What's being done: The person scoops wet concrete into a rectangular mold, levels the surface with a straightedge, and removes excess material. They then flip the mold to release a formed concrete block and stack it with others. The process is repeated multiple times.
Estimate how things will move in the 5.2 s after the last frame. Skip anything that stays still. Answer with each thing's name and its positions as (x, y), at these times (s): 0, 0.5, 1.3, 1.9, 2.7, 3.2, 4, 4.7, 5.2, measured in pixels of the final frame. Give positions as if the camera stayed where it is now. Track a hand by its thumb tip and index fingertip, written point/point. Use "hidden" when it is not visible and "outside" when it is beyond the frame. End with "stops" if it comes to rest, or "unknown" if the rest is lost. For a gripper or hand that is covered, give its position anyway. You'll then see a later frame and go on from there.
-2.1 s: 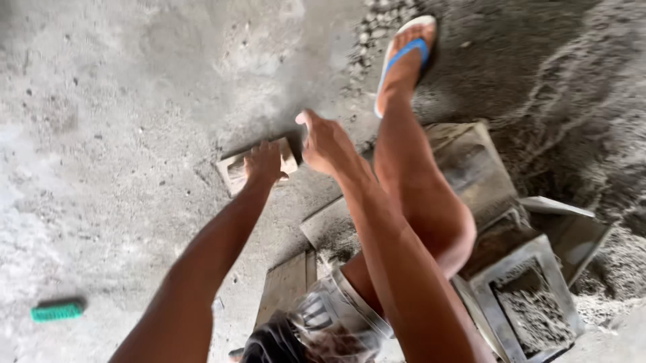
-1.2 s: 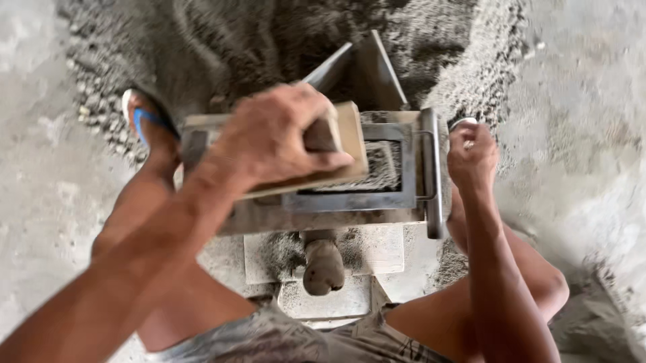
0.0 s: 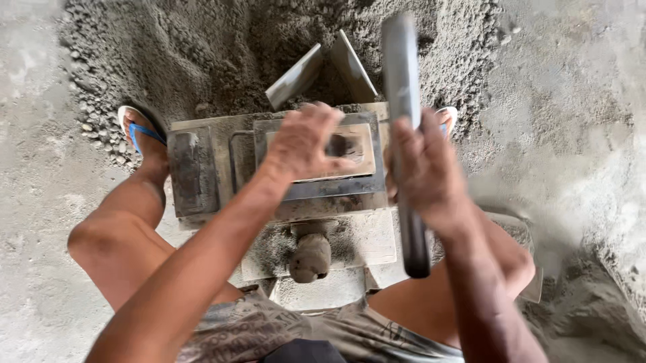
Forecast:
wooden tamper block with handle: (325, 151) (311, 149) (310, 145) (319, 149) (321, 151) (318, 149) (23, 210) (96, 229) (157, 245)
steel pipe: (407, 146) (355, 165) (356, 148) (346, 206) (389, 204) (390, 166) stops
left hand: (350, 167)/(333, 120) (285, 182)/(280, 129) (289, 184)/(282, 126) (290, 184)/(287, 127) (333, 175)/(326, 127) (337, 166)/(331, 133) (55, 211)/(12, 190) (52, 151)/(45, 135) (289, 154)/(296, 128)
right hand: (399, 132)/(399, 111) (325, 156)/(329, 175) (337, 147)/(334, 164) (336, 176)/(332, 198) (386, 170)/(378, 195) (412, 163)/(408, 168) (11, 192)/(20, 195) (45, 165)/(48, 162) (305, 151)/(323, 120)

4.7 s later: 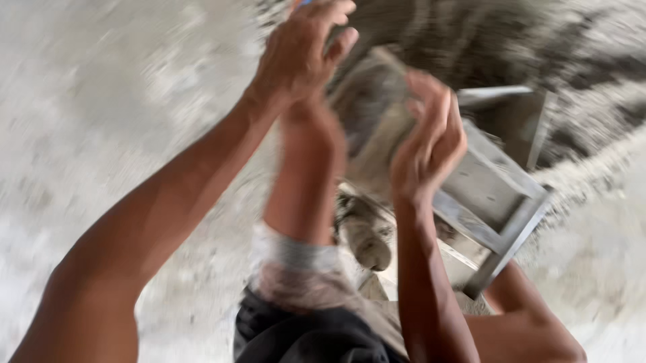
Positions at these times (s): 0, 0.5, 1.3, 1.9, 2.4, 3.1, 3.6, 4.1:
wooden tamper block with handle: (250, 142) (254, 177) stops
flat metal scraper plate: hidden hidden outside (430, 355) outside (628, 308) (628, 263) (468, 178)
left hand: (348, 45)/(346, 21) (490, 191)/(510, 174) outside outside outside (570, 176)/(577, 162) (485, 163)/(495, 141) (471, 128)/(482, 105)
right hand: (441, 101)/(405, 82) (490, 193)/(525, 181) outside outside outside (585, 306)/(604, 312) (579, 265)/(600, 271) (470, 185)/(511, 176)

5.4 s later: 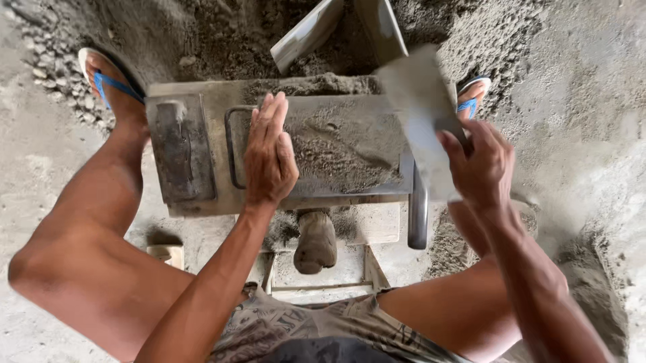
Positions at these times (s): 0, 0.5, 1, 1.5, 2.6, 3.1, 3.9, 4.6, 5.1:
flat metal scraper plate: (428, 123) (357, 135) (376, 152) (427, 109) (344, 162) (401, 91) outside (556, 293) (556, 293)
left hand: (282, 136)/(286, 100) (159, 149)/(162, 105) (282, 140)/(282, 106) (290, 137)/(295, 100) (273, 148)/(277, 111) (291, 138)/(294, 102) (634, 245)/(631, 232) (520, 189)/(524, 171) (196, 138)/(178, 129)
right hand: (426, 136)/(439, 128) (342, 144)/(360, 144) (384, 162)/(412, 138) (428, 124)/(440, 116) (348, 175)/(369, 158) (421, 104)/(437, 107) outside (565, 193)/(560, 214) (249, 159)/(243, 145)

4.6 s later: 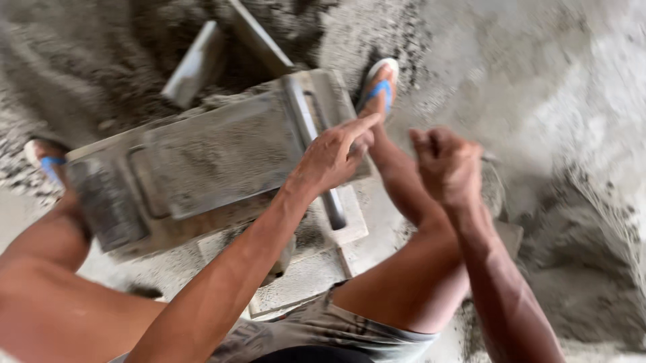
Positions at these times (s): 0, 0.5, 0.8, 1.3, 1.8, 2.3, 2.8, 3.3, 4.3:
steel pipe: (311, 146) (311, 146) (311, 146) (311, 146) (323, 150) (323, 150) (325, 165) (236, 184) (222, 156)
dark metal press plate with handle: (108, 200) (108, 200) (118, 199) (105, 191) (244, 149) (245, 149) (240, 147) (228, 146) (223, 160)
left hand: (369, 140)/(375, 124) (82, 178)/(66, 174) (108, 186)/(74, 203) (95, 182)/(62, 187) (253, 164)/(235, 132) (258, 162)/(241, 136) (263, 163)/(244, 120) (210, 193)/(179, 138) (208, 196)/(177, 139)
right hand: (419, 132)/(426, 153) (111, 180)/(108, 170) (107, 190)/(102, 182) (331, 144)/(338, 138) (332, 142)/(330, 150) (334, 139)/(331, 143) (324, 147)/(334, 135) (202, 169)/(219, 180) (178, 150)/(202, 168)

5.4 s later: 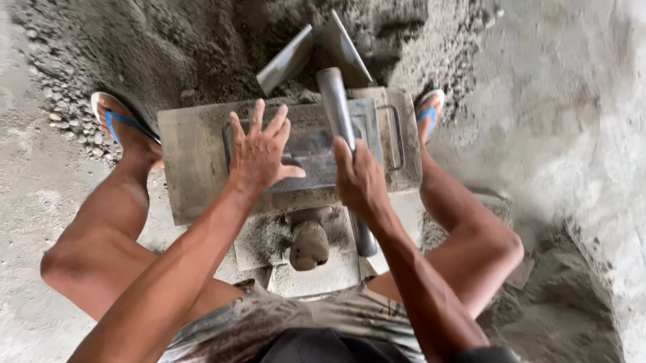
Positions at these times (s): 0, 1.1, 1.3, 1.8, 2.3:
steel pipe: (347, 161) (346, 166) (343, 176) (343, 173) (419, 145)
dark metal press plate with handle: (308, 149) (308, 139) (313, 140) (314, 138) (319, 135)
left hand: (308, 169)/(288, 117) (307, 169)/(289, 117) (309, 168)/(289, 117) (308, 169)/(290, 118) (239, 99)/(227, 101)
right hand: (338, 137)/(337, 161) (337, 146)/(336, 168) (328, 152)/(332, 178) (334, 149)/(333, 175) (411, 123)/(412, 147)

